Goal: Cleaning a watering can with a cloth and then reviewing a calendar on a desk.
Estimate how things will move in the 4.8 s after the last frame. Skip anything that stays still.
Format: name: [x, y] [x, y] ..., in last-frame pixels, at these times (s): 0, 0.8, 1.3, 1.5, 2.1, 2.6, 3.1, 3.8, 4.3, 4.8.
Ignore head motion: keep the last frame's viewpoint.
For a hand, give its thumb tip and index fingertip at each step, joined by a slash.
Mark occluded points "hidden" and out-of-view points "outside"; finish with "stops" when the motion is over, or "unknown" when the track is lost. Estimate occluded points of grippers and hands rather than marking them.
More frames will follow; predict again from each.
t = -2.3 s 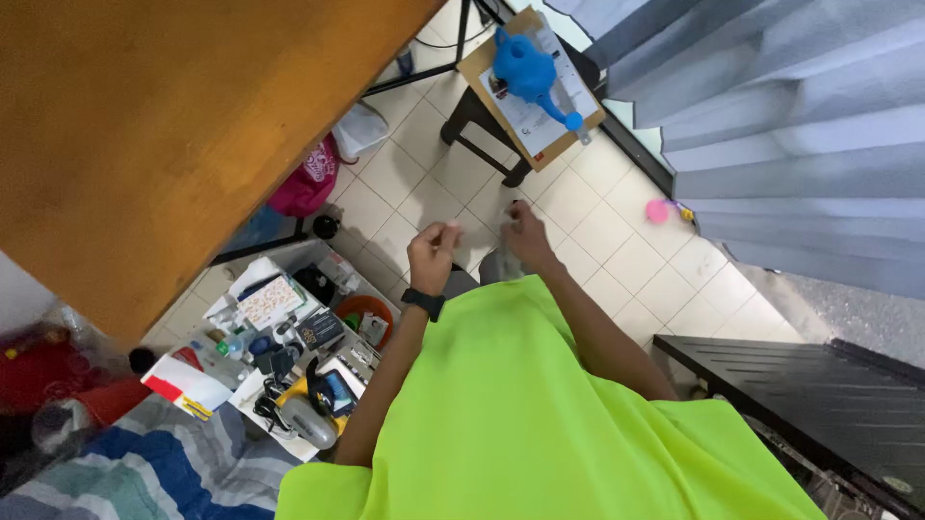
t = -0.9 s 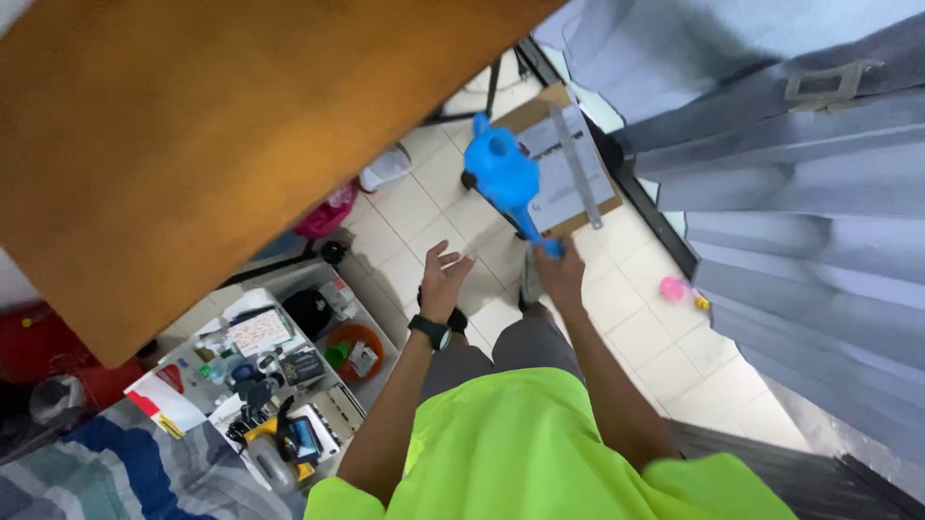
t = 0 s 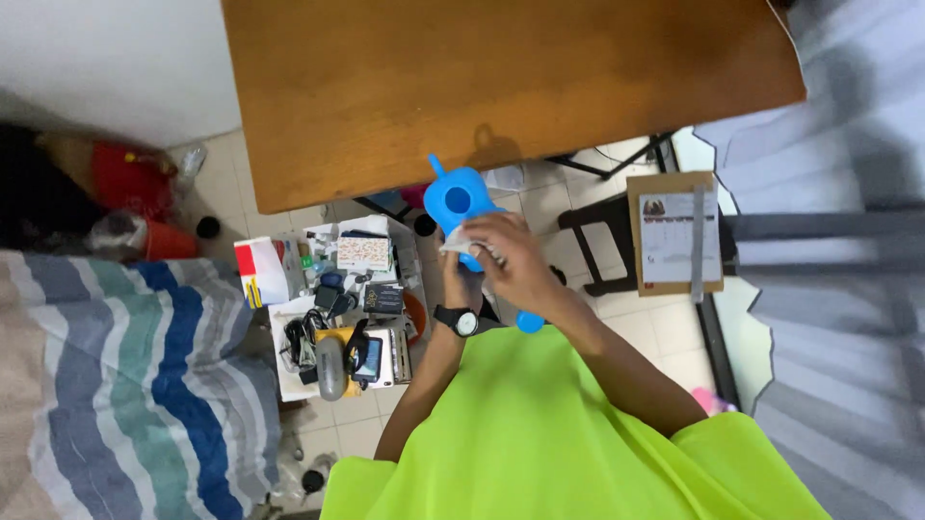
blue elephant watering can: [465, 212] [551, 142] [520, 145] [516, 145] [500, 153] [530, 158] [505, 130] [498, 129] [506, 125] [495, 123]
light grey cloth: [468, 246] [528, 106] [517, 132] [502, 88] [516, 45] [508, 96] [497, 70] [489, 87] [480, 73] [478, 75]
left hand: [460, 231]/[441, 221] [536, 153]/[492, 154] [509, 160]/[465, 168] [499, 162]/[475, 150] [483, 173]/[468, 149] [503, 154]/[507, 165] [487, 138]/[482, 137] [463, 149]/[476, 150] [463, 166]/[477, 151] [479, 135]/[454, 133]
right hand: [470, 240]/[457, 230] [547, 102]/[531, 91] [538, 137]/[513, 128] [524, 95]/[514, 91] [524, 45]/[521, 56] [504, 61]/[514, 71] [508, 80]/[492, 90] [508, 100]/[483, 86] [491, 75]/[482, 74] [482, 80]/[478, 104]

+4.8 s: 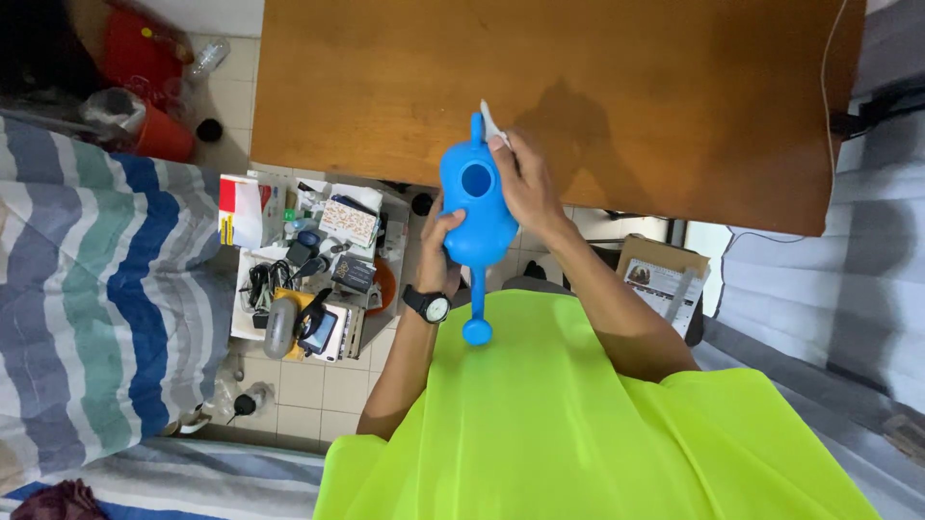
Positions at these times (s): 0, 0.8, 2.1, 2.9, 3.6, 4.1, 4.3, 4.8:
blue elephant watering can: [477, 209] [425, 165] [458, 160] [456, 168] [481, 197] [507, 199] [512, 208] [502, 196]
light grey cloth: [493, 127] [469, 194] [469, 265] [461, 160] [448, 131] [510, 77] [510, 126] [531, 108]
left hand: [467, 199]/[452, 171] [399, 166]/[418, 165] [412, 172]/[472, 174] [462, 183]/[417, 154] [498, 206]/[433, 158] [472, 216]/[467, 167] [476, 210]/[480, 170] [463, 191]/[483, 172]
right hand: [493, 137]/[485, 153] [474, 211]/[473, 184] [459, 265]/[466, 269] [475, 164]/[466, 147] [454, 145]/[455, 120] [526, 77]/[518, 87] [488, 81]/[531, 131] [535, 110]/[527, 149]

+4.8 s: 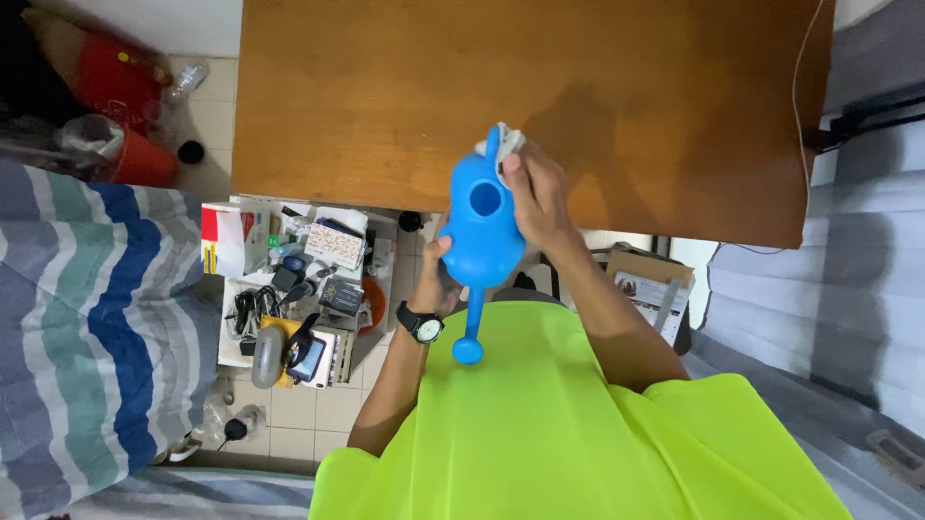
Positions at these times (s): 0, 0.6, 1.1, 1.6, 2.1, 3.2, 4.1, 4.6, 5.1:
blue elephant watering can: [484, 225] [491, 231] [475, 217] [476, 194] [437, 197] [407, 183] [428, 194] [400, 178] [425, 181]
light grey cloth: [507, 144] [484, 158] [496, 139] [518, 166] [486, 191] [492, 241] [486, 257] [492, 239] [480, 241]
left hand: [445, 225]/[465, 200] [465, 236]/[453, 199] [430, 219]/[467, 209] [441, 197]/[431, 181] [424, 195]/[414, 187] [400, 181]/[375, 176] [413, 190]/[407, 177] [385, 167]/[372, 172] [400, 175]/[412, 163]
right hand: [511, 148]/[505, 184] [476, 148]/[497, 171] [495, 134]/[498, 134] [511, 175]/[510, 158] [495, 217]/[488, 211] [481, 238]/[469, 245] [464, 253]/[458, 251] [496, 236]/[494, 230] [471, 231]/[471, 240]

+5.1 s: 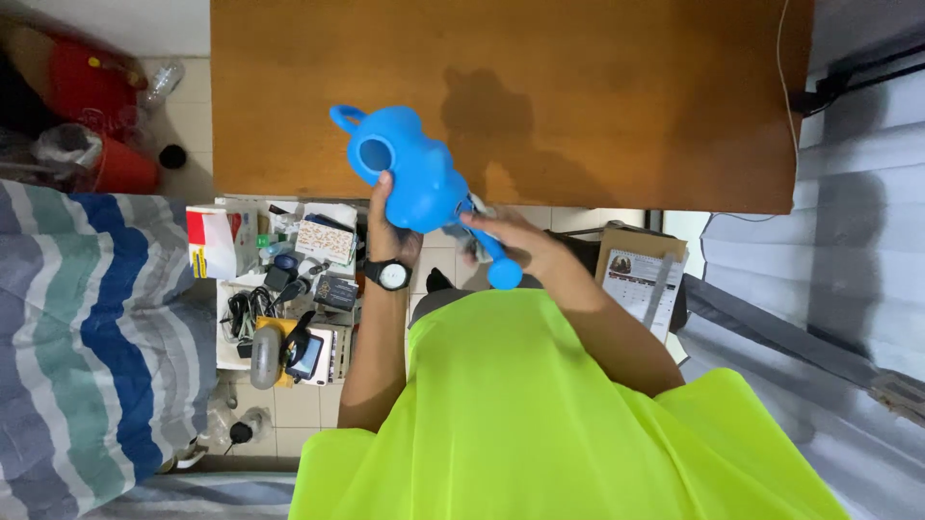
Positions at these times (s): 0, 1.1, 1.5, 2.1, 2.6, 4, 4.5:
blue elephant watering can: [409, 170] [432, 175] [428, 185] [431, 171] [461, 206] [469, 198] [467, 200]
light grey cloth: [468, 228] [446, 168] [421, 221] [444, 189] [442, 138] [510, 118] [521, 114]
left hand: [382, 166]/[395, 153] [420, 181]/[416, 166] [420, 191]/[410, 180] [421, 172]/[418, 165] [463, 199]/[418, 163] [455, 211]/[448, 179] [439, 191]/[450, 176]
right hand: [459, 219]/[460, 227] [456, 195]/[445, 163] [438, 236]/[421, 223] [477, 198]/[448, 193] [443, 148]/[439, 129] [524, 87]/[518, 108] [553, 96]/[556, 91]

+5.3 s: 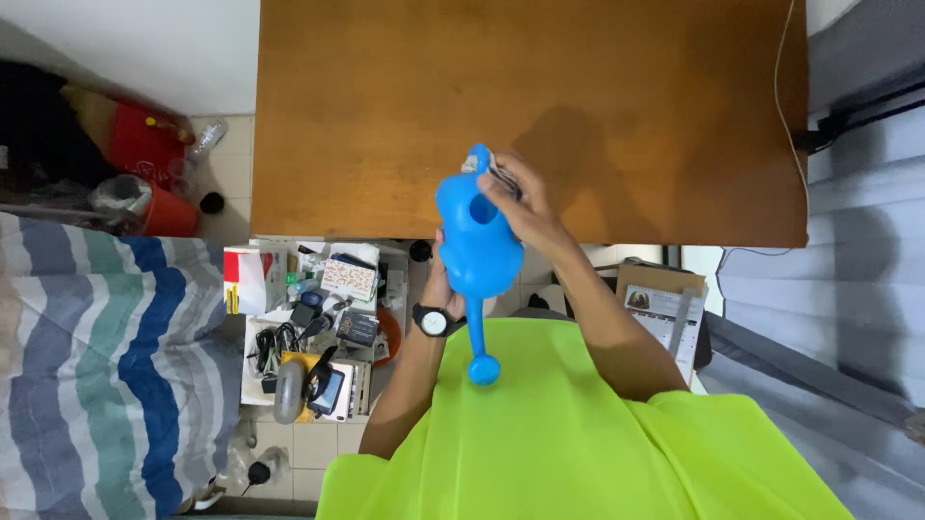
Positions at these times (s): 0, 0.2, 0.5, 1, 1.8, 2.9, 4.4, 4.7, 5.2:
blue elephant watering can: [478, 240] [472, 227] [444, 208] [454, 208] [442, 203] [433, 202] [411, 205] [433, 206] [412, 200]
light grey cloth: [491, 170] [493, 164] [465, 199] [496, 188] [484, 198] [482, 240] [509, 207] [497, 228] [503, 231]
left hand: [441, 220]/[471, 208] [438, 217]/[471, 206] [418, 206]/[451, 198] [418, 208]/[456, 194] [415, 193]/[441, 196] [400, 194]/[437, 198] [361, 207]/[393, 206] [387, 190]/[400, 200] [371, 187]/[362, 201]
right hand: [477, 175]/[478, 166] [491, 173]/[485, 162] [475, 223]/[459, 199] [498, 210]/[490, 190] [488, 208]/[477, 200] [508, 251]/[484, 240] [517, 208]/[537, 191] [559, 188]/[518, 239] [498, 228]/[489, 218]

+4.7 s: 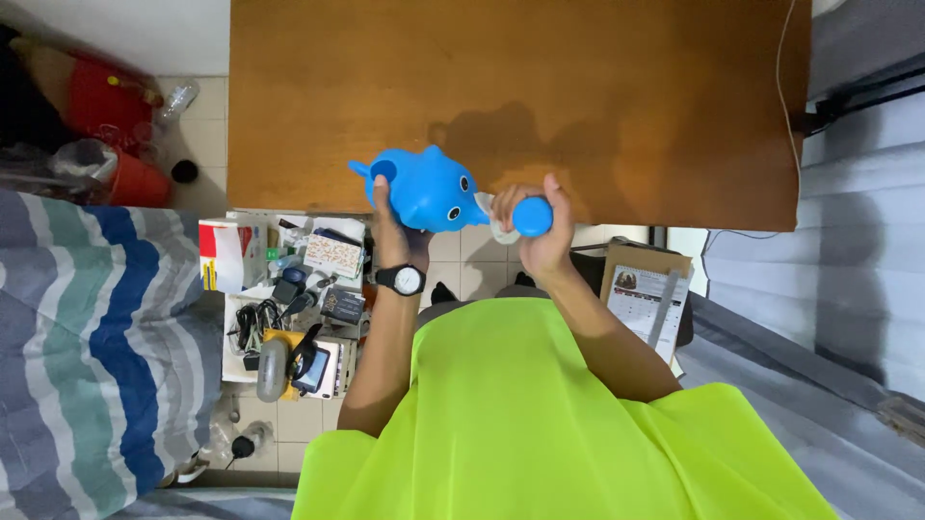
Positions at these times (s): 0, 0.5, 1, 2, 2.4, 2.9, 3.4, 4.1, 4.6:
blue elephant watering can: [426, 189] [404, 182] [423, 188] [456, 228] [440, 208] [467, 240] [483, 244] [465, 228] [453, 213]
light grey cloth: [496, 217] [501, 219] [486, 231] [477, 165] [471, 178] [465, 156] [459, 158] [480, 149] [485, 161]
left hand: [379, 172]/[391, 181] [361, 167]/[350, 181] [402, 182]/[345, 158] [433, 190]/[455, 171] [405, 176]/[416, 154] [451, 197]/[444, 170] [481, 212]/[466, 173] [449, 190]/[437, 168] [413, 183]/[443, 175]
right hand: [562, 177]/[517, 228] [495, 217]/[488, 205] [484, 236]/[484, 230] [476, 159]/[475, 116] [481, 185]/[466, 166] [466, 159]/[460, 161] [467, 151]/[463, 159] [495, 155]/[493, 147] [494, 171]/[492, 140]

